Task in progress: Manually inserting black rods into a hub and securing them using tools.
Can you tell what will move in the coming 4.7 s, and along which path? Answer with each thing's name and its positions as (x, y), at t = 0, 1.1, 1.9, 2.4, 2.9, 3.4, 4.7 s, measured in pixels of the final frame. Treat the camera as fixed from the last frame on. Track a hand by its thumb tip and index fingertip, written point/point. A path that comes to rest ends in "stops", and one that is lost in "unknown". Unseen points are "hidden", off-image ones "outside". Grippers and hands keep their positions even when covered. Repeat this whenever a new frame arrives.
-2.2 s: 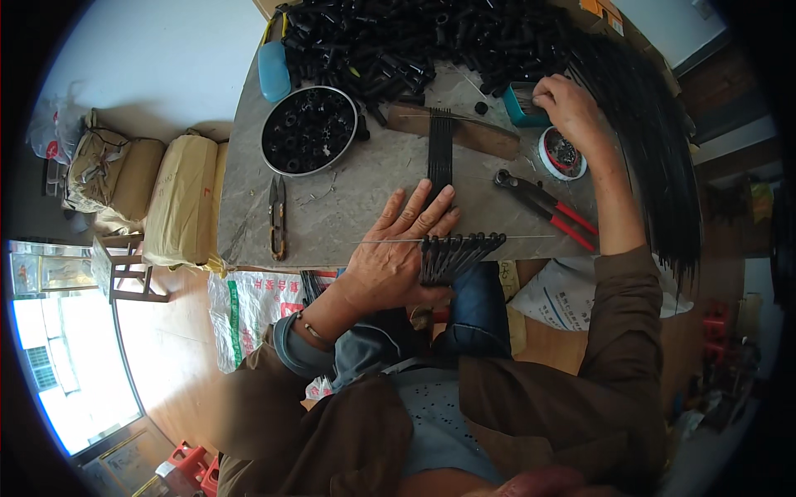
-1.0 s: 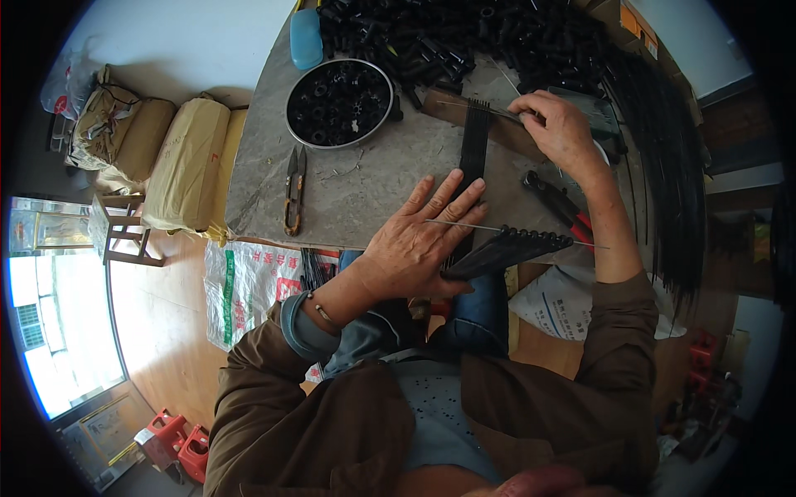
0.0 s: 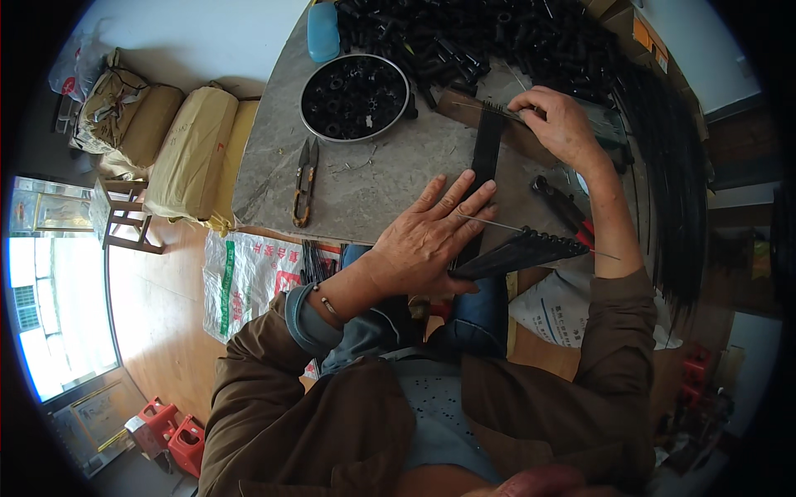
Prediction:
bundle of black umbrella ribs: (478, 205) (328, 161) (409, 370) (492, 223) (451, 281) (500, 361) (457, 352)
left hand: (471, 278)/(495, 209) (382, 176)/(431, 83) (429, 356)/(431, 359) (501, 268)/(508, 273) (466, 329)/(475, 318) (511, 328)/(521, 330) (489, 319)/(495, 297)
right hand: (527, 111)/(519, 107) (456, 254)/(437, 243) (433, 371)/(425, 348) (425, 304)/(418, 286) (419, 346)/(415, 340) (632, 310)/(566, 251) (459, 345)/(449, 333)

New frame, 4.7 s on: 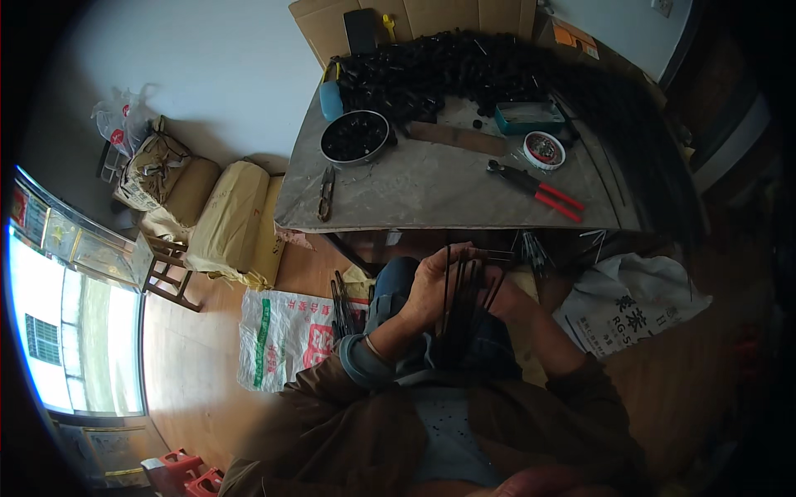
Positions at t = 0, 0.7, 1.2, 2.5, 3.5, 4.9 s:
bundle of black umbrella ribs: (458, 311) (483, 283) (478, 273) (440, 324) (437, 315) (450, 314)
black plastic hub: hidden hidden (471, 75) (411, 239) (404, 234) (403, 245)
left hand: (475, 268)/(477, 251) (449, 75)/(442, 73) (475, 75)/(466, 72) (423, 229)/(430, 225) (421, 223)/(426, 221) (434, 252)/(435, 242)
right hand: (460, 305)/(450, 298) (467, 270)/(453, 268) (471, 259)/(453, 262) (443, 272)/(433, 275) stops

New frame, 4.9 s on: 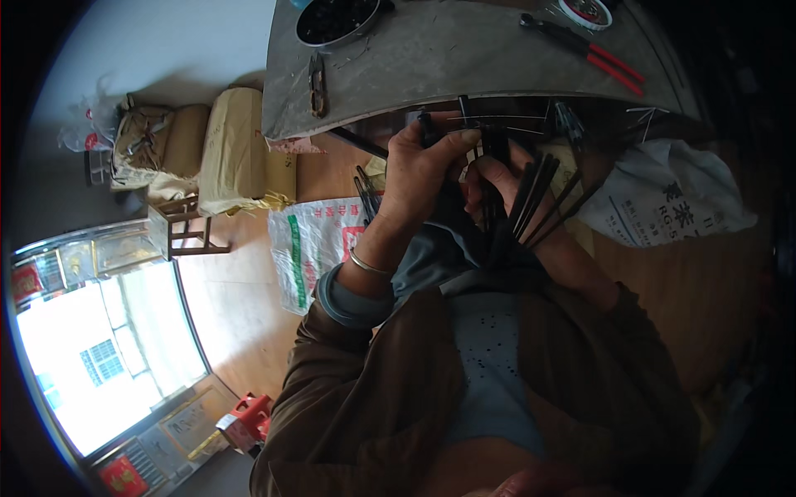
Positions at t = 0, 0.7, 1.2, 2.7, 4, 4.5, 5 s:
bundle of black umbrella ribs: (500, 211) (479, 210) (478, 212) (489, 224) (492, 223) (494, 224) (499, 211)
black plastic hub: (427, 129) (431, 134) hidden (479, 86) (479, 91) stops
left hand: (470, 133)/(468, 121) (464, 132)/(466, 120) (458, 135)/(463, 127) (496, 75)/(510, 85) (480, 88)/(494, 73) (476, 89)/(500, 86) (486, 123)/(484, 104)
right hand: (482, 158)/(474, 160) (477, 170)/(467, 174) (475, 175)/(468, 182) (484, 164)/(479, 141) (490, 150)/(485, 145) (492, 149)/(486, 145) (491, 145)/(481, 138)

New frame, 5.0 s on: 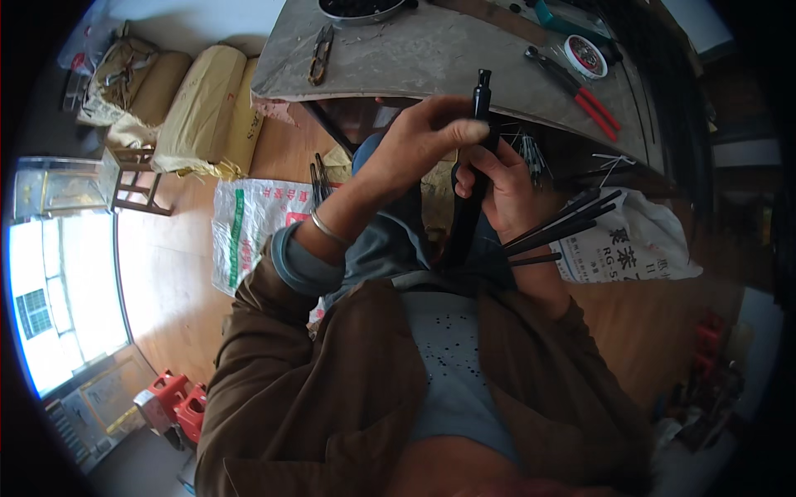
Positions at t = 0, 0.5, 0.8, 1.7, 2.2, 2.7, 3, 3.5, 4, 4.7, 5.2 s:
bundle of black umbrella ribs: (468, 211) (477, 215) (473, 214) (474, 199) (447, 161) (454, 174) (453, 175) (454, 177) (464, 183) (474, 181) (459, 165)
black plastic hub: (481, 99) (474, 103) (477, 106) (494, 103) (485, 90) (484, 93) (480, 94) (478, 95) (489, 104) (508, 107) (477, 85)
left hand: (478, 127)/(476, 112) (474, 147)/(474, 125) (474, 147)/(477, 128) (466, 138)/(463, 96) (482, 122)/(476, 107) (481, 130)/(476, 111) (477, 129)/(470, 110) (485, 128)/(488, 118) (493, 139)/(499, 132) (511, 129)/(522, 144) (474, 101)/(485, 111)
right hand: (474, 149)/(465, 141) (470, 163)/(462, 155) (469, 162)/(455, 157) (481, 146)/(469, 132) (468, 132)/(475, 112) (474, 145)/(469, 149) (471, 142)/(460, 149) (469, 146)/(462, 153) (477, 151)/(469, 153) (488, 158)/(481, 142) (487, 129)/(493, 121)

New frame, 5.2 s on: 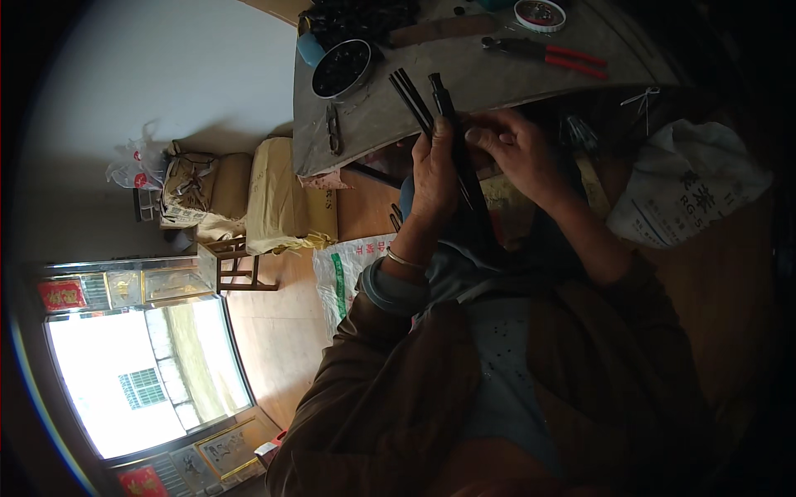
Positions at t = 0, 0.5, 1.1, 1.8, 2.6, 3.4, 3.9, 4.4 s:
bundle of black umbrella ribs: (463, 174) (466, 179) (471, 182) (450, 191) (452, 176) (464, 175) (465, 181) (454, 183)
black plastic hub: (443, 102) (444, 102) (457, 107) (425, 118) (432, 109) (450, 105) (456, 114) (443, 118)
red-handled pliers: (545, 55) (545, 55) (545, 55) (533, 44) (535, 138) (543, 193) (543, 191) (541, 172)
left hand: (441, 118)/(465, 119) (445, 117)/(467, 124) (451, 126)/(479, 126) (433, 132)/(454, 146) (437, 126)/(459, 140) (455, 124)/(475, 139) (450, 133)/(480, 152) (441, 132)/(474, 154)
right hand: (471, 134)/(478, 123) (487, 137)/(487, 139) (485, 130)/(484, 145) (550, 60)/(558, 52) (561, 142)/(554, 124) (555, 217)/(555, 213) (557, 224)/(561, 222) (554, 218)/(550, 201)

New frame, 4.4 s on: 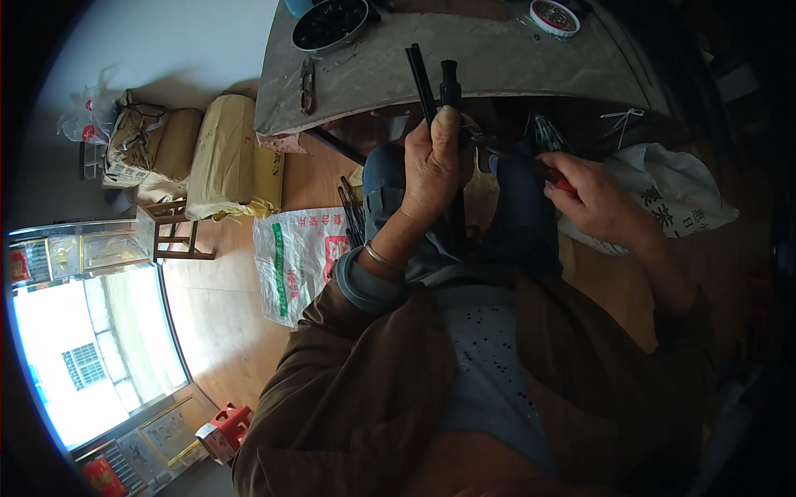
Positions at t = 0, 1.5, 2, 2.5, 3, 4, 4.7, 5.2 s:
red-handled pliers: (537, 168) (543, 150) (540, 136) (552, 143) (539, 198) (545, 196) (539, 188) (525, 173)
left hand: (448, 106)/(471, 135) (435, 99)/(471, 125) (461, 105)/(471, 127) (470, 101)/(477, 131) (472, 100)/(482, 123) (459, 108)/(478, 125) (446, 110)/(479, 129) (438, 107)/(474, 133)
right hand: (540, 214)/(536, 197) (578, 170)/(578, 145) (579, 158)/(573, 120) (569, 164)/(573, 127) (542, 223)/(531, 210) (562, 237)/(549, 223) (565, 204)/(548, 201) (544, 222)/(543, 202)

